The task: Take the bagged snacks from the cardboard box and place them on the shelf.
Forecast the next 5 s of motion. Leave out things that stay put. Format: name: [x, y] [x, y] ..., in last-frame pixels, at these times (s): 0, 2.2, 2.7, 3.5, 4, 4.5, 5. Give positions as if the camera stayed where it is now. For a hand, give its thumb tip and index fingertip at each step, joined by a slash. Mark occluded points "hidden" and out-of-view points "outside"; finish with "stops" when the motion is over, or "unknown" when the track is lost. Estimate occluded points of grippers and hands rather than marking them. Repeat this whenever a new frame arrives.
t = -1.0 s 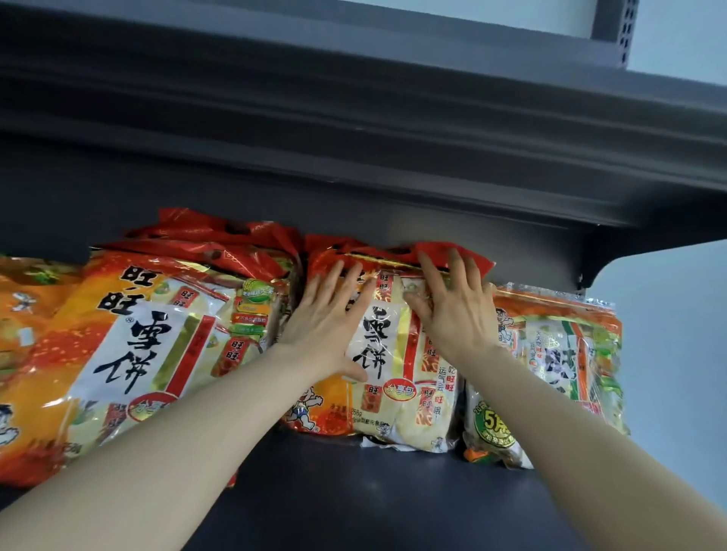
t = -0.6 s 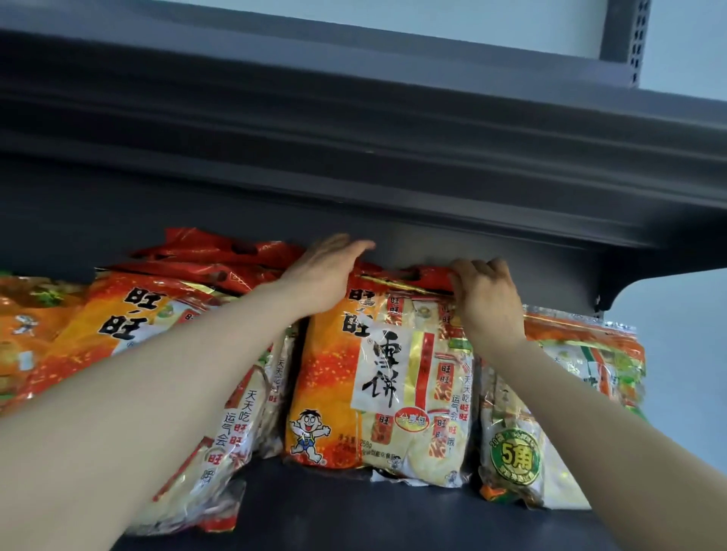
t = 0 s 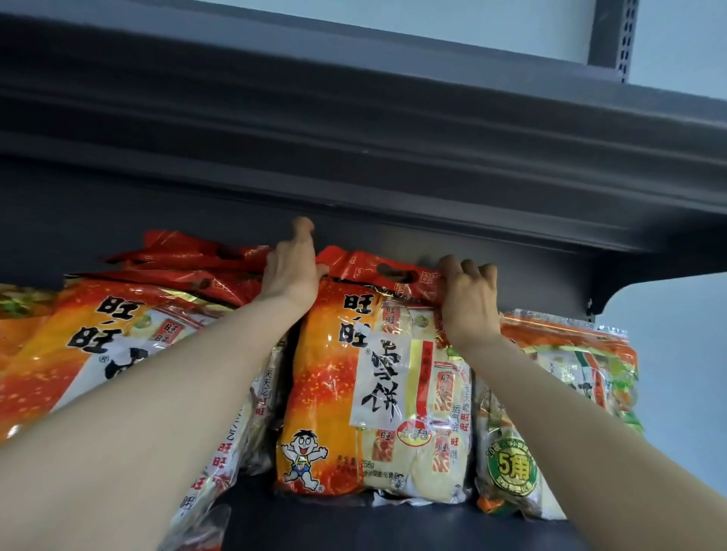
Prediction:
red-orange snow rice cracker bag: [381, 381] [403, 375] stops
red-orange snow rice cracker bag: [125, 358] [118, 398] [147, 375] [201, 376] [136, 369] [172, 362] [177, 358]
right hand: [456, 281]/[445, 262] [80, 506]/[140, 374] [172, 333]/[205, 297] [303, 252]/[307, 261] [125, 373]/[165, 298] [130, 459]/[181, 356] [161, 369]/[197, 302]

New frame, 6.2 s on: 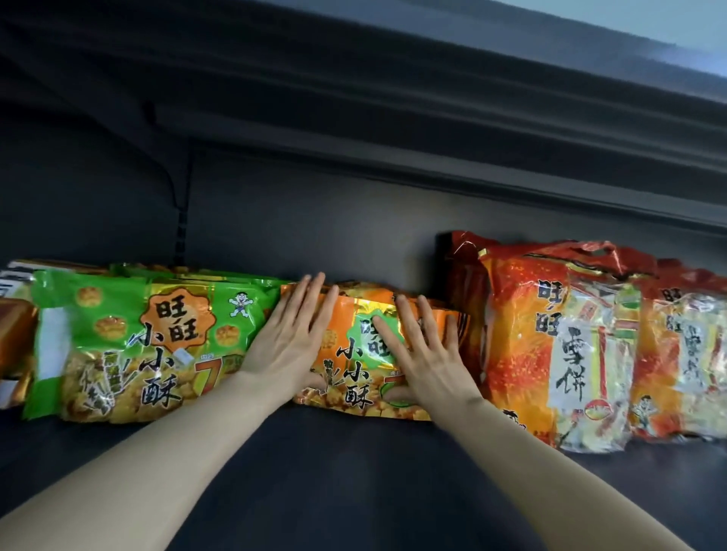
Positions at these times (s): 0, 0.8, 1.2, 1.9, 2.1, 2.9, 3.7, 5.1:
orange mini rice cracker bag: [363, 354] [367, 369] [369, 370] [369, 367] [369, 367] [364, 365] [364, 371] [367, 358]
left hand: [339, 381]/[325, 279] [373, 333]/[363, 278] [360, 265]/[353, 294] [355, 247]/[342, 267] [363, 329]/[362, 316] [317, 332]/[313, 319] [306, 330]/[304, 314] [334, 417]/[356, 315]
right hand: [382, 404]/[383, 312] [384, 281]/[390, 281] [382, 282]/[388, 294] [396, 274]/[394, 278] [392, 308]/[395, 317] [414, 349]/[413, 321] [420, 319]/[410, 302] [385, 409]/[378, 335]

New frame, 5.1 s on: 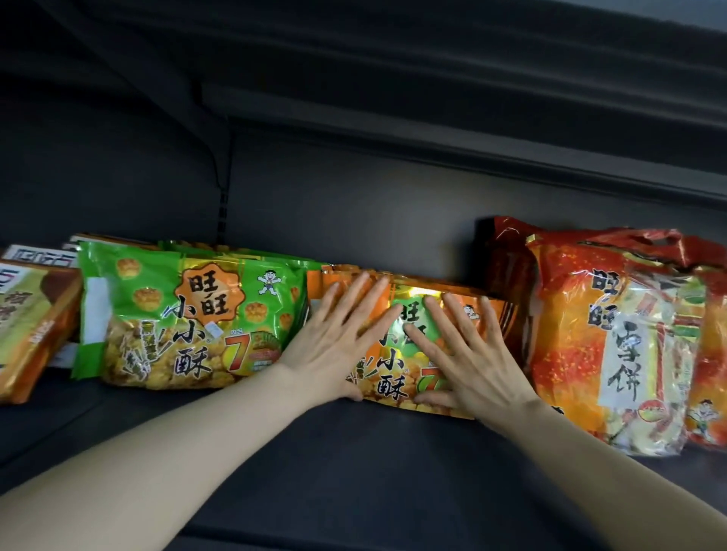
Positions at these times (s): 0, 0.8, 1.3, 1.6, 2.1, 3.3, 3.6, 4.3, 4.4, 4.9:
orange mini rice cracker bag: [400, 343] [446, 350] stops
green mini rice cracker bag: [191, 318] [172, 318] [138, 312] [139, 311] [170, 319] [191, 308] [161, 307] [185, 314] [181, 315] [190, 316]
left hand: [366, 398]/[392, 298] [162, 345]/[161, 221] [126, 336]/[159, 235] [121, 340]/[157, 239] [132, 336]/[159, 245] [166, 320]/[215, 231] [172, 366]/[181, 242] [177, 334]/[211, 250] [173, 328]/[213, 247] [167, 310]/[206, 228]
right hand: [417, 395]/[412, 320] [256, 316]/[280, 263] [319, 268]/[318, 255] [336, 297]/[325, 265] [299, 370]/[299, 347] [229, 318]/[254, 248] [196, 357]/[216, 263] [211, 319]/[253, 272] [212, 315]/[253, 264] [218, 304]/[252, 239]

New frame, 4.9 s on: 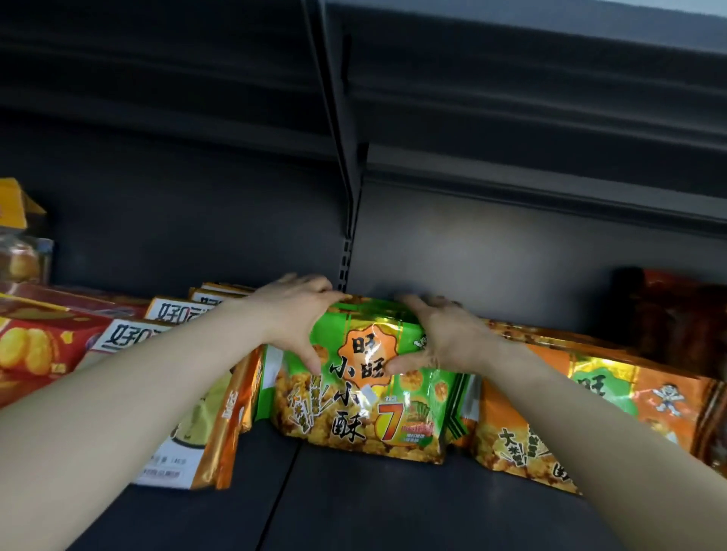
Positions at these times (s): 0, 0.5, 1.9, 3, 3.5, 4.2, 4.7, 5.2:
green mini rice cracker bag: [361, 384] [368, 378] [394, 378] stops
walnut cookie packet: [165, 403] [165, 403] [184, 376] [193, 374] [194, 371] [201, 371] [192, 371] [194, 367]
left hand: [326, 374]/[350, 283] [332, 432]/[366, 319] [136, 373]/[161, 275] [134, 388]/[150, 291] [134, 385]/[147, 288] [132, 391]/[155, 289] [156, 375]/[167, 279] [167, 349]/[180, 283]
right hand: [384, 370]/[395, 294] [381, 420]/[386, 331] [161, 337]/[216, 285] [203, 289]/[215, 291] [208, 282]/[211, 287] [219, 266]/[226, 264] [172, 422]/[225, 334] [179, 404]/[228, 325]

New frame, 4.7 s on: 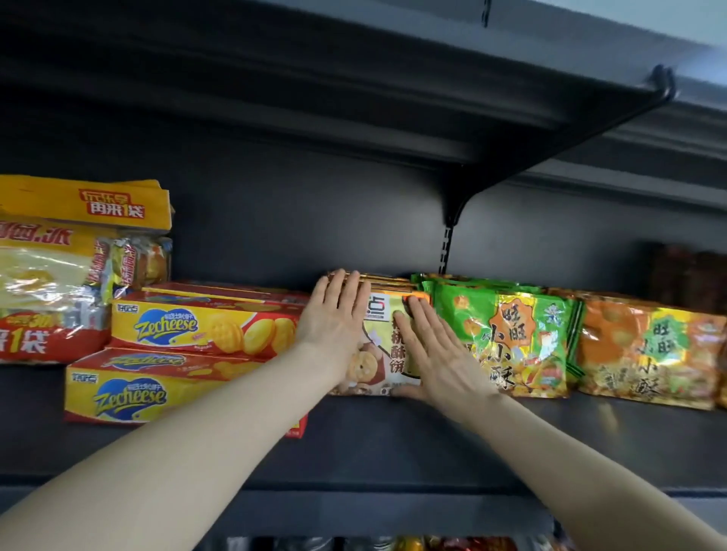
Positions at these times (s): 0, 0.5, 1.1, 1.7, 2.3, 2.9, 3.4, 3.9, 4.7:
red-yellow Zecheese biscuit box: [204, 327] [204, 327] [204, 327] [187, 323] [224, 315] [187, 319] [190, 322] [200, 326] [204, 332]
red-yellow Zecheese biscuit box: [165, 400] [165, 400] [201, 402] [207, 399] [207, 399] [199, 399] [201, 376] [194, 375] [194, 379]
left hand: [361, 349]/[364, 270] [373, 327]/[377, 273] [171, 427]/[166, 294] [168, 381]/[181, 288] [197, 311]/[216, 277] [154, 393]/[179, 324] [128, 320]/[147, 258] [137, 343]/[132, 288] [126, 259]/[133, 258]
right hand: [388, 384]/[404, 312] [386, 369]/[402, 304] [220, 419]/[237, 329] [203, 370]/[237, 304] [257, 326]/[247, 286] [162, 409]/[209, 339] [242, 325]/[235, 282] [228, 331]/[279, 287] [260, 263]/[297, 249]

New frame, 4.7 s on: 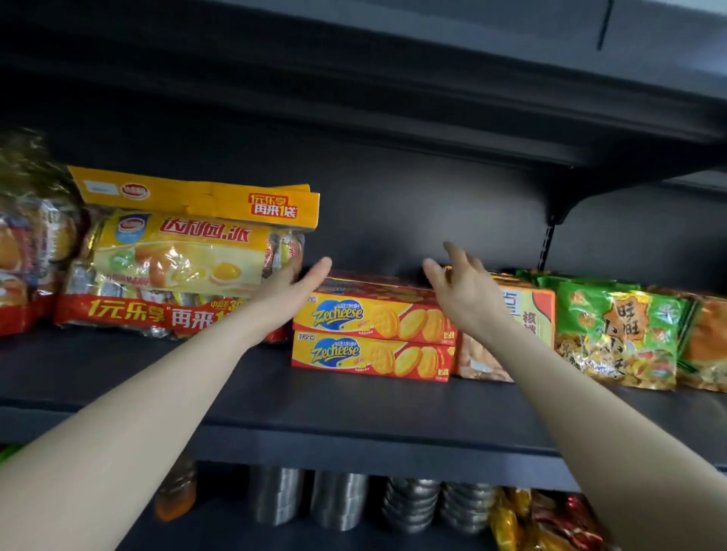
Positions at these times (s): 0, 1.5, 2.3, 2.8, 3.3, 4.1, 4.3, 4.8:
red-yellow Zecheese biscuit box: [377, 318] [373, 312] [379, 314] [393, 319] stops
red-yellow Zecheese biscuit box: [373, 357] [373, 354] [375, 354] [402, 359] stops
yellow egg pie bag: [187, 256] [187, 256] [187, 256] [201, 260] [216, 261] [215, 260] [211, 267] [219, 274]
left hand: [330, 257]/[307, 253] [370, 353]/[369, 281] [339, 332]/[364, 280] [170, 305]/[171, 223] [163, 310]/[163, 236] [146, 322]/[166, 252] [174, 274]/[174, 205] [179, 223]/[171, 173]
right hand: [427, 261]/[445, 248] [393, 342]/[387, 287] [403, 344]/[408, 296] [251, 308]/[243, 252] [232, 318]/[207, 256] [191, 314]/[176, 272] [246, 221]/[229, 187] [199, 181]/[218, 188]

